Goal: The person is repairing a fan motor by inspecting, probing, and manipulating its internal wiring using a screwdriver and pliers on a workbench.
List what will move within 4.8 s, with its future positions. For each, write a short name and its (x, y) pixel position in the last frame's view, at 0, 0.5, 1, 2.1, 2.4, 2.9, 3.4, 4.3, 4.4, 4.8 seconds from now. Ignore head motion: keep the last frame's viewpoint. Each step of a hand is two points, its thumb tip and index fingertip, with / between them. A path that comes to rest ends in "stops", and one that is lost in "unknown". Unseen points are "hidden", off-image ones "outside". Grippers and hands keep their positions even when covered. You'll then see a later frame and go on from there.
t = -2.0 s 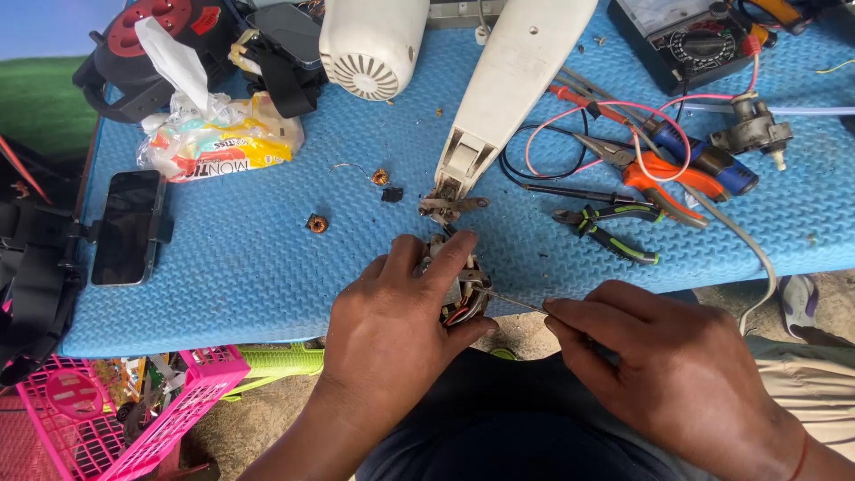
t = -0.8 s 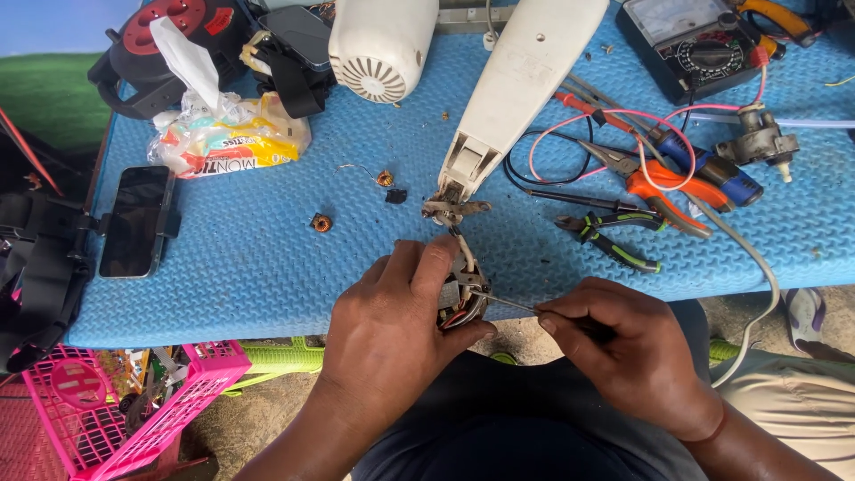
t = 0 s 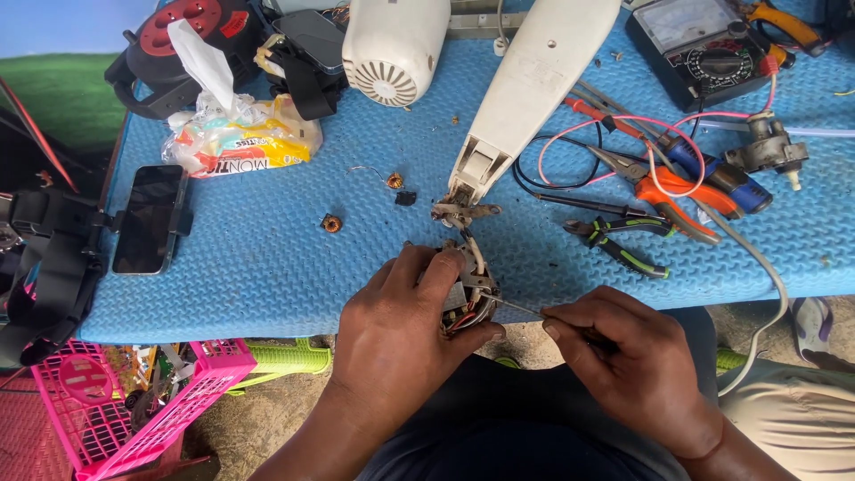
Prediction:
metal fan motor with wires: (466, 293) (455, 291) (443, 296) (442, 290) (439, 275) (432, 280) (451, 284) (448, 283) stops
small flathead screwdriver: (541, 315) (542, 317) (541, 315) (548, 295) (553, 278) (549, 284) (530, 312) (527, 316) (528, 316) (532, 324)
left hand: (492, 337)/(457, 264) (482, 335)/(456, 234) (438, 361)/(372, 348) (439, 341)/(425, 342) (437, 328)/(420, 329) (443, 337)/(411, 331) (486, 313)/(468, 205) (462, 305)/(434, 203) (464, 299)/(414, 210) (461, 302)/(407, 239)
right hand: (553, 328)/(548, 319) (553, 331)/(546, 318) (553, 331)/(546, 316) (565, 307)/(558, 294) (567, 290)/(564, 279) (562, 296)/(560, 283) (541, 326)/(533, 310) (541, 346)/(533, 308) (541, 345)/(532, 309) (541, 351)/(531, 316)

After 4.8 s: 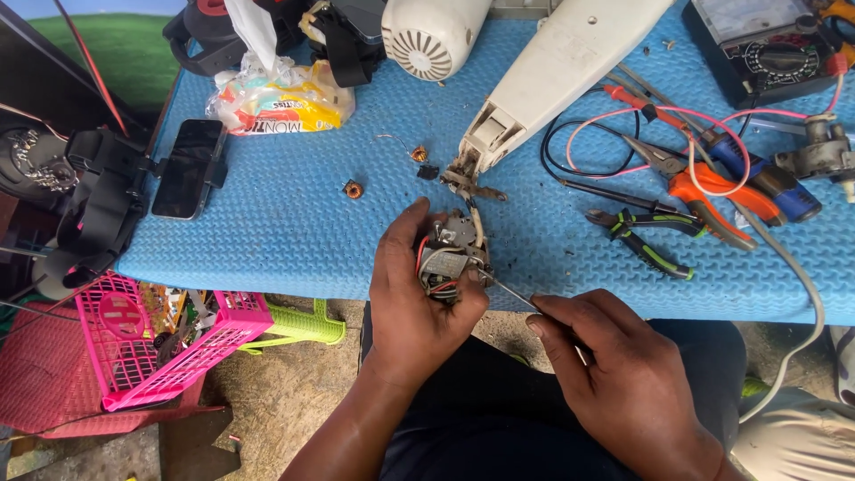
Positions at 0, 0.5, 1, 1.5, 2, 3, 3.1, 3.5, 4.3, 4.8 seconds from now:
small flathead screwdriver: (537, 309) (564, 269) (523, 256) (520, 250) (513, 243) (503, 237) (506, 236) (498, 234) (495, 239) (493, 241)
left hand: (466, 276)/(419, 206) (463, 278)/(421, 216) (456, 281)/(426, 224) stops
right hand: (543, 337)/(537, 301) (586, 283)/(566, 261) (557, 264)/(528, 250) (543, 249)/(526, 242) (534, 232)/(515, 236) (522, 223)/(509, 225) (521, 216)/(510, 224) (513, 218)/(502, 221) (505, 234)/(495, 224) (498, 236)/(492, 230)

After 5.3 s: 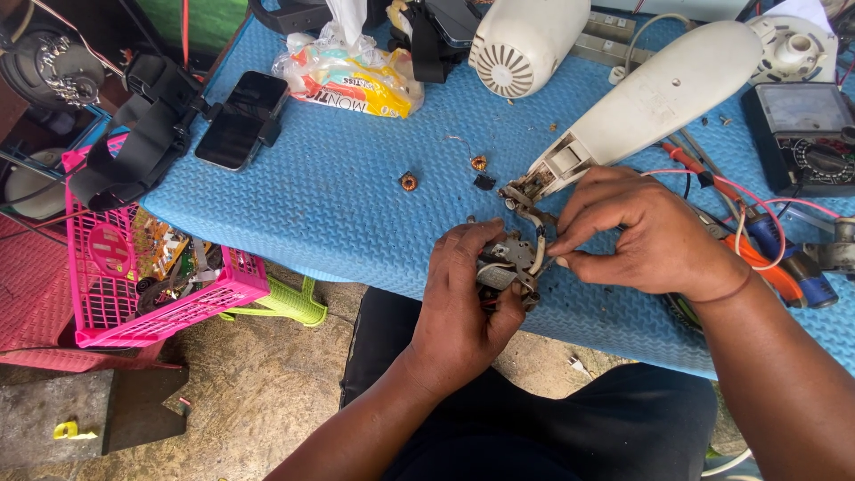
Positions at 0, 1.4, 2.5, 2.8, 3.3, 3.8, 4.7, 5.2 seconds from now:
small flathead screwdriver: (549, 261) (546, 269) (546, 267) (546, 266) (547, 266) (547, 264) (548, 267) (598, 247)
left hand: (514, 287)/(500, 233) (531, 303)/(498, 245) (535, 299)/(532, 281) (534, 300)/(537, 288) (535, 305)/(535, 293) (535, 297)/(532, 279) (535, 298)/(534, 288) (535, 303)/(532, 287)
right hand: (551, 262)/(550, 253) (553, 269)/(550, 255) (549, 268)/(549, 257) (550, 271)/(551, 258) (550, 269)/(551, 257) (550, 263)/(552, 254) (549, 268)/(553, 255) (606, 255)/(605, 227)

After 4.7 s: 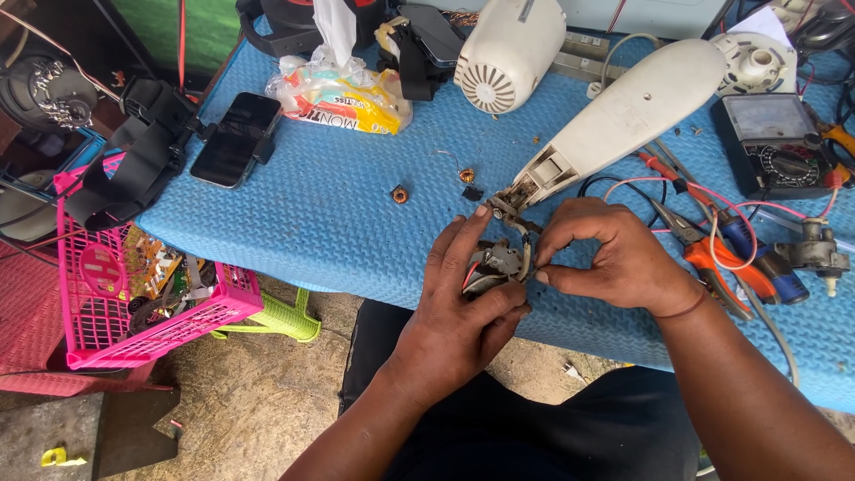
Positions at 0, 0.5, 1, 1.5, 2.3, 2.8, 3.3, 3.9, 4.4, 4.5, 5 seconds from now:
metal fan motor with wires: (493, 269) (492, 268) (489, 269) (486, 271) (487, 270) (487, 271) (482, 272) (480, 278) (480, 283) (479, 281) (490, 277)
small flathead screwdriver: (534, 273) (581, 253) (542, 353) (539, 342) (538, 332) (545, 324) (530, 325) (528, 337) (551, 336) (590, 335) (582, 327)
left hand: (523, 303)/(521, 293) (523, 307)/(519, 292) (520, 309)/(510, 277) (522, 313)/(503, 277) (518, 312)/(498, 272) (522, 314)/(495, 268) (519, 311)/(495, 269) (504, 305)/(496, 268) (519, 316)/(495, 267) (517, 320)/(494, 270) (503, 324)/(507, 257)
right hand: (535, 274)/(539, 262) (589, 260)/(586, 233) (552, 379)/(540, 358) (549, 360)/(531, 350) (544, 352)/(533, 334) (526, 317)/(503, 291) (522, 325)/(498, 298) (495, 325)/(496, 319) (497, 345)/(520, 307) (531, 335)/(552, 296) (531, 327)/(523, 294)

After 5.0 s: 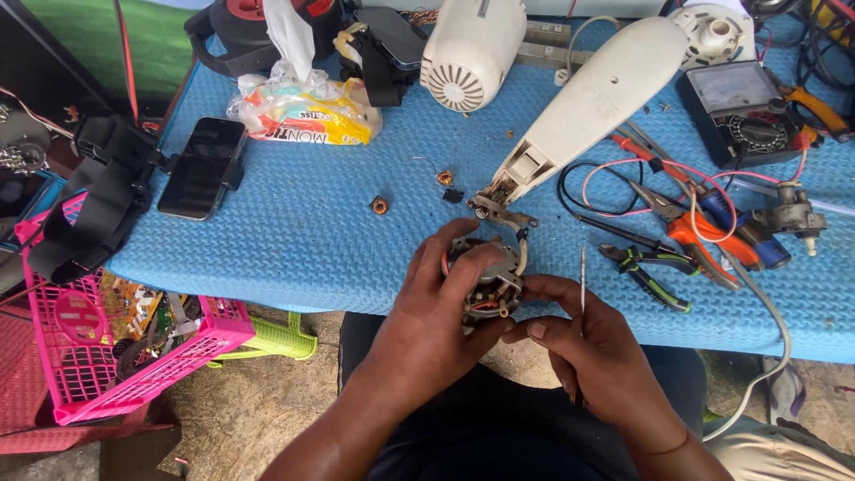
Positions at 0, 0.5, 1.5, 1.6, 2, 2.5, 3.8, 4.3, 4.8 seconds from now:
metal fan motor with wires: (486, 279) (498, 243) (513, 244) (514, 244) (511, 244) (519, 245) (514, 237) stops
small flathead screwdriver: (583, 315) (572, 308) (606, 288) (608, 279) (588, 233) (629, 274) (553, 307) stops
small cream insulating sleeve: (504, 309) (497, 279) (510, 288) (511, 288) (515, 290) (519, 292) (502, 287) stops
left hand: (504, 324)/(501, 258) (487, 283)/(536, 221) (498, 290)/(530, 206) (507, 295)/(527, 196) (526, 282)/(517, 186) (525, 270)/(543, 234) (513, 226)/(495, 218) (508, 222)/(489, 217) (504, 217)/(488, 215)
right hand: (532, 323)/(520, 289) (535, 301)/(514, 257) (538, 291)/(557, 250) (534, 281)/(553, 237) (546, 236)/(543, 230) (566, 277)/(567, 262) (502, 294)/(507, 282) (505, 287)/(504, 280) (502, 287)/(501, 280)

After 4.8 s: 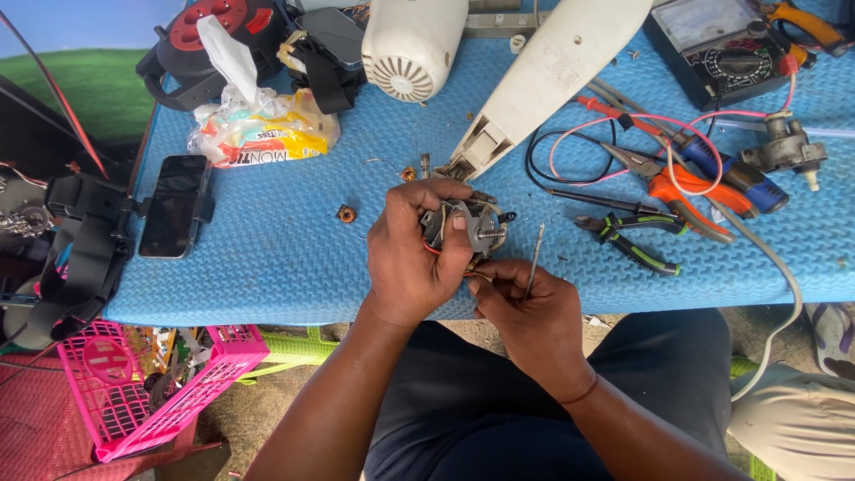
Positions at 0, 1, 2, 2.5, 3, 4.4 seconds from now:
small flathead screwdriver: (529, 286) (524, 303) (519, 291) (497, 306) (491, 302) (550, 236)
small cream insulating sleeve: (482, 277) (472, 276) (461, 282) (480, 278) (480, 280) (528, 226)
right hand: (476, 279)/(477, 272) (489, 284)/(485, 272) (543, 305)/(520, 270) (517, 324)/(505, 271) (514, 318)/(498, 276) (577, 238)/(548, 207)

